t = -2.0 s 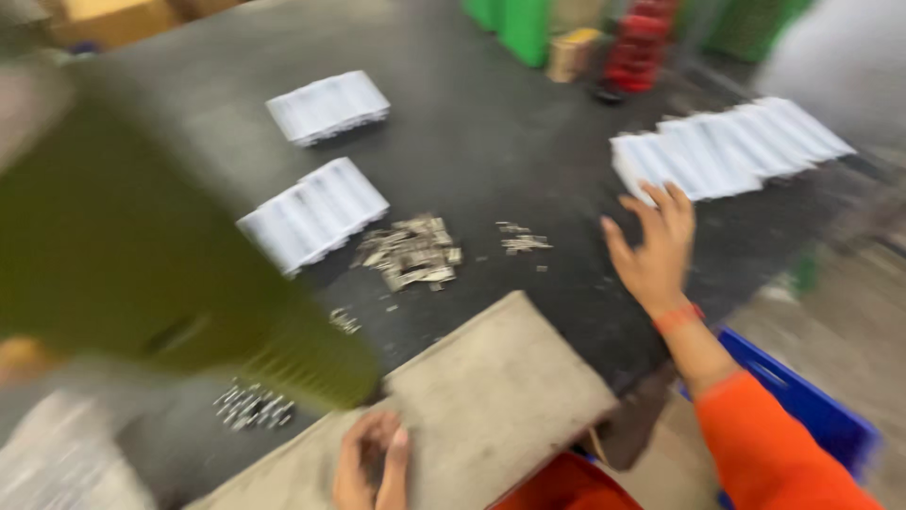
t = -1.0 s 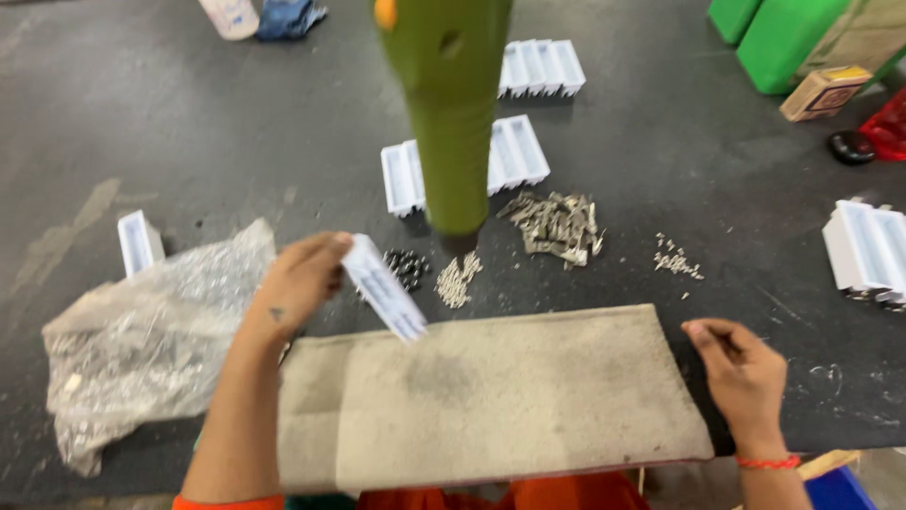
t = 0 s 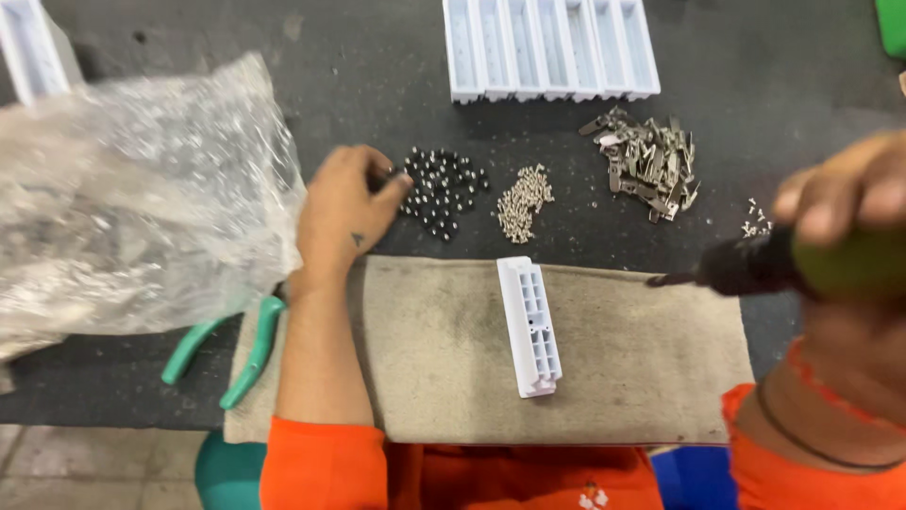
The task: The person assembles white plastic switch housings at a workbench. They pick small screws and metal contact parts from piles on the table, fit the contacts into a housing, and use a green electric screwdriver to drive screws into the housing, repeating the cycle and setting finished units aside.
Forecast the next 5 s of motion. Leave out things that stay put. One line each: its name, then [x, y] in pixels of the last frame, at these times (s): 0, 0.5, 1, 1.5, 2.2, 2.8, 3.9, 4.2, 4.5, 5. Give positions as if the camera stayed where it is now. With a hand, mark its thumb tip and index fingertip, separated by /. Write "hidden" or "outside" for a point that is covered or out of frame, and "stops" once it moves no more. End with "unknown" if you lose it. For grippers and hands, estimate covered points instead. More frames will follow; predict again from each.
green electric screwdriver: [842, 258] [807, 365] [807, 366] [805, 355] [806, 287] [800, 286] [801, 302] [783, 286] [780, 277] [794, 278]
left hand: [400, 179]/[379, 170] [415, 195]/[402, 177] [419, 212]/[396, 201] [420, 208]/[409, 195] [403, 189]/[393, 176] [363, 167]/[354, 162] [529, 346]/[538, 320] [535, 341]/[536, 318] [539, 343]/[540, 322] [543, 345]/[542, 326]
right hand: outside/[864, 187] outside/[803, 331] [817, 373]/[780, 306] [851, 388]/[781, 302] [802, 311]/[762, 276] [793, 315]/[774, 282] [802, 334]/[780, 290] [759, 313]/[739, 279] [727, 305]/[720, 269] [699, 299]/[707, 267]

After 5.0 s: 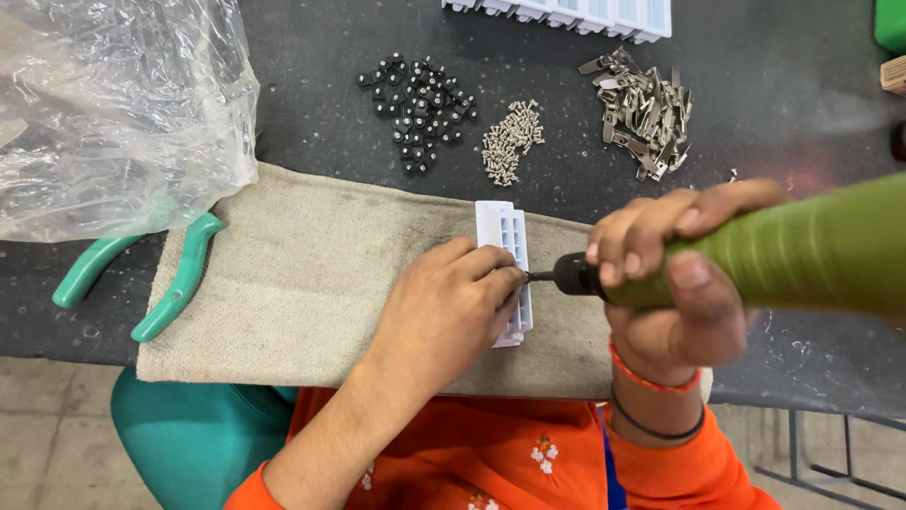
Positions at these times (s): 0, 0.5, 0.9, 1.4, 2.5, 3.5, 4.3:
green electric screwdriver: [757, 252] [761, 238] [754, 242] [759, 286] [845, 238] outside [855, 264]
white plastic switch housing: [507, 273] [512, 267] [514, 267] [512, 270] [495, 302] [507, 279] [516, 271]
left hand: [511, 298]/[512, 279] [532, 338]/[498, 203] [540, 342]/[503, 207] [545, 353]/[512, 218] [489, 315]/[462, 287] [524, 279]/[487, 207] [521, 287]/[511, 236]
right hand: [689, 259]/[699, 227] [732, 254]/[718, 227] [737, 252]/[715, 222] [773, 302]/[740, 261] outside/[886, 229] outside/[899, 217] [830, 334]/[798, 236]

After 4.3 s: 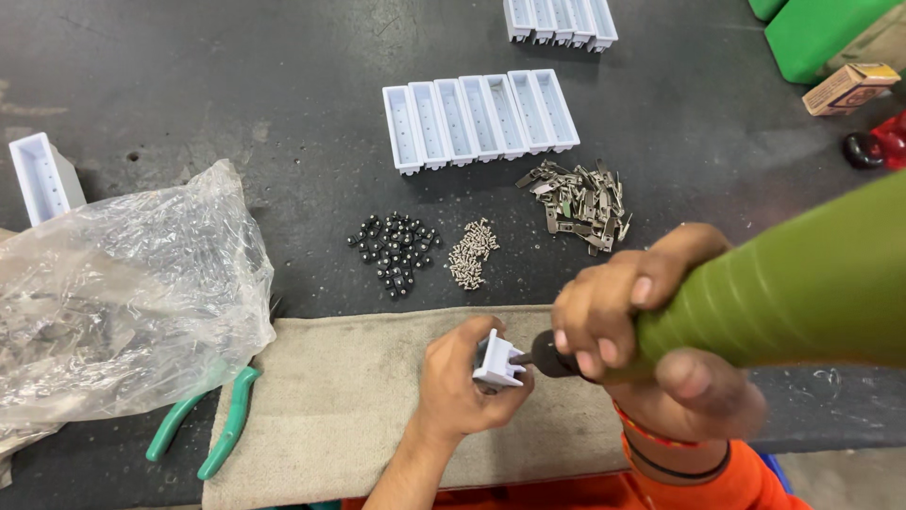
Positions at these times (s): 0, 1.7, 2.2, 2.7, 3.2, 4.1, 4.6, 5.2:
green electric screwdriver: [750, 297] [748, 195] stops
white plastic switch housing: [498, 360] [483, 362] [483, 362] [483, 362] [483, 362] [486, 336] [462, 333] [511, 353]
small black plastic part with screw: hidden [498, 379] [498, 379] [498, 379] [498, 379] [487, 364] hidden hidden
left hand: [525, 371]/[498, 327] [143, 450]/[84, 367] [203, 307]/[179, 268] [103, 396]/[84, 376] outside [480, 368]/[452, 313] [487, 354]/[445, 287] [550, 359]/[502, 319]
right hand: [687, 370]/[655, 294] [601, 322]/[596, 318] [585, 343]/[581, 335] [599, 320]/[596, 316] [596, 321]/[593, 317] [591, 330]/[586, 324] [594, 330]/[589, 324] [611, 215]/[606, 207]

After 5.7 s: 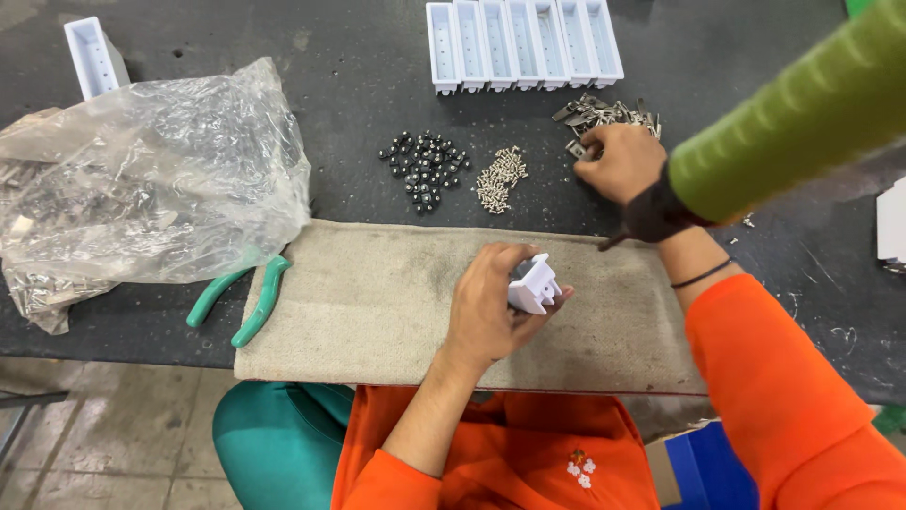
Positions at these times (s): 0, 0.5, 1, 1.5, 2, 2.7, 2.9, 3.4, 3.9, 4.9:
white plastic switch housing: [534, 286] [531, 288] [527, 292] [524, 294] [513, 294] [518, 294] [519, 294] [520, 306] [524, 307] [528, 309]
flat metal contact: hidden hidden [554, 270] [590, 282] [533, 302] [525, 303] [522, 306] [520, 321] [528, 323] [536, 325]
left hand: [565, 294]/[531, 249] [565, 300]/[528, 249] [557, 305]/[520, 256] [557, 305]/[520, 257] [534, 315]/[514, 258] [535, 319]/[523, 253] [538, 316]/[522, 255] [557, 325]/[521, 271] [563, 326]/[529, 270] [570, 329]/[535, 270]
right hand: [578, 159]/[581, 139] [592, 286]/[574, 284] [545, 292]/[563, 274] [578, 311]/[593, 280] [530, 322]/[550, 292] [524, 324]/[543, 297] [520, 330]/[541, 302] [556, 229]/[551, 223] [497, 216]/[500, 209] [562, 334]/[560, 314]

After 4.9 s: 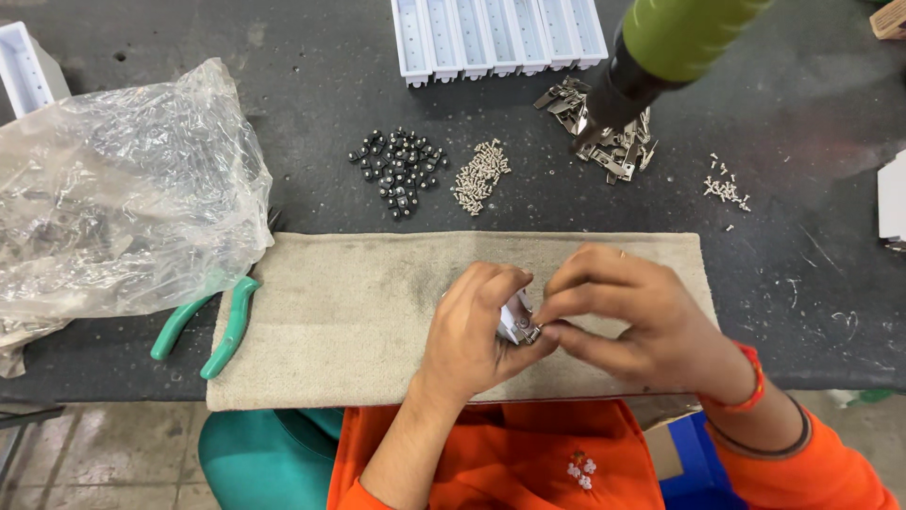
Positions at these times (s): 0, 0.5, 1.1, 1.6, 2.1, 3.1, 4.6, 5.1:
green electric screwdriver: [677, 35] [677, 35] [794, 138] [783, 312] [766, 315] [750, 403] [659, 10] [659, 10]
white plastic switch housing: [515, 317] [520, 312] [530, 303] [538, 302] [543, 301] [476, 299] [553, 296] [525, 280]
flat metal contact: [527, 329] [532, 321] [542, 311] [550, 308] [555, 310] [565, 351] [573, 277] [544, 265]
small silver screw: [537, 327] [537, 322] [547, 318] [556, 315] [563, 313] hidden hidden hidden
left hand: [563, 330]/[522, 272] [566, 333]/[528, 270] [583, 314]/[535, 264] [583, 319]/[540, 259] [592, 320]/[545, 261] [610, 350]/[563, 298] [568, 318]/[524, 248] [586, 299]/[491, 208]
right hand: [553, 339]/[550, 319] [548, 325]/[549, 311] [753, 183]/[763, 157] outside/[864, 330] outside/[869, 354] outside [601, 296]/[602, 280] [718, 195]/[706, 179]

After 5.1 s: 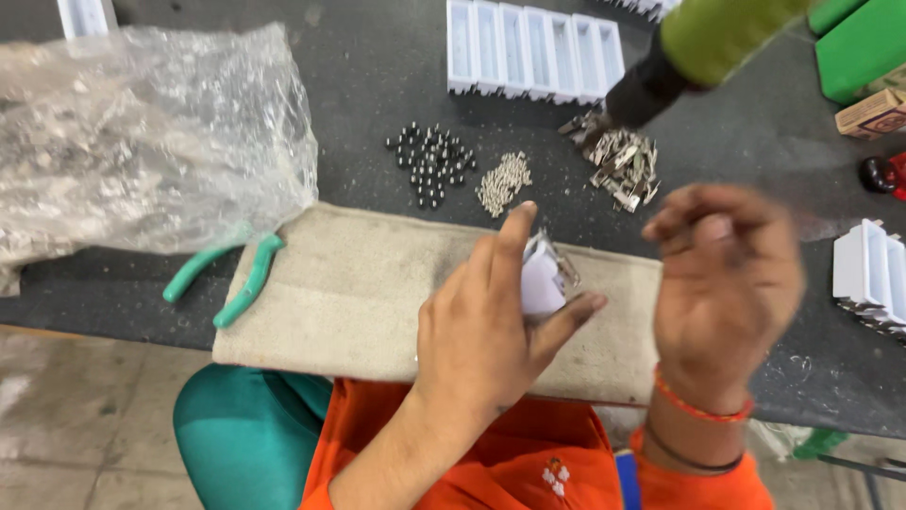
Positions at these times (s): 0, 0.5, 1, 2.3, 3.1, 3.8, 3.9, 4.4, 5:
green electric screwdriver: [715, 35] [884, 73] [776, 240] [744, 287] [735, 281] [732, 295] [736, 303] [723, 281] outside
white plastic switch housing: [542, 278] [520, 275] [529, 302] [529, 297] [526, 300] [535, 310] [538, 313] [536, 316] [507, 300]
flat metal contact: [562, 266] [534, 275] [541, 304] [543, 301] [539, 303] [550, 314] [555, 318] [551, 320] [517, 305]
left hand: [595, 304]/[522, 207] [562, 284]/[528, 232] [568, 308]/[532, 261] [568, 309]/[533, 254] [568, 308]/[525, 262] [578, 321]/[542, 275] [582, 328]/[545, 279] [573, 332]/[542, 282] [541, 306]/[509, 266]
right hand: [723, 225]/[713, 211] [869, 84]/[864, 82] [860, 212]/[850, 214] outside/[886, 307] [882, 304]/[883, 294] [896, 358]/[877, 340] outside/[876, 339] outside/[892, 265] outside/[827, 204]

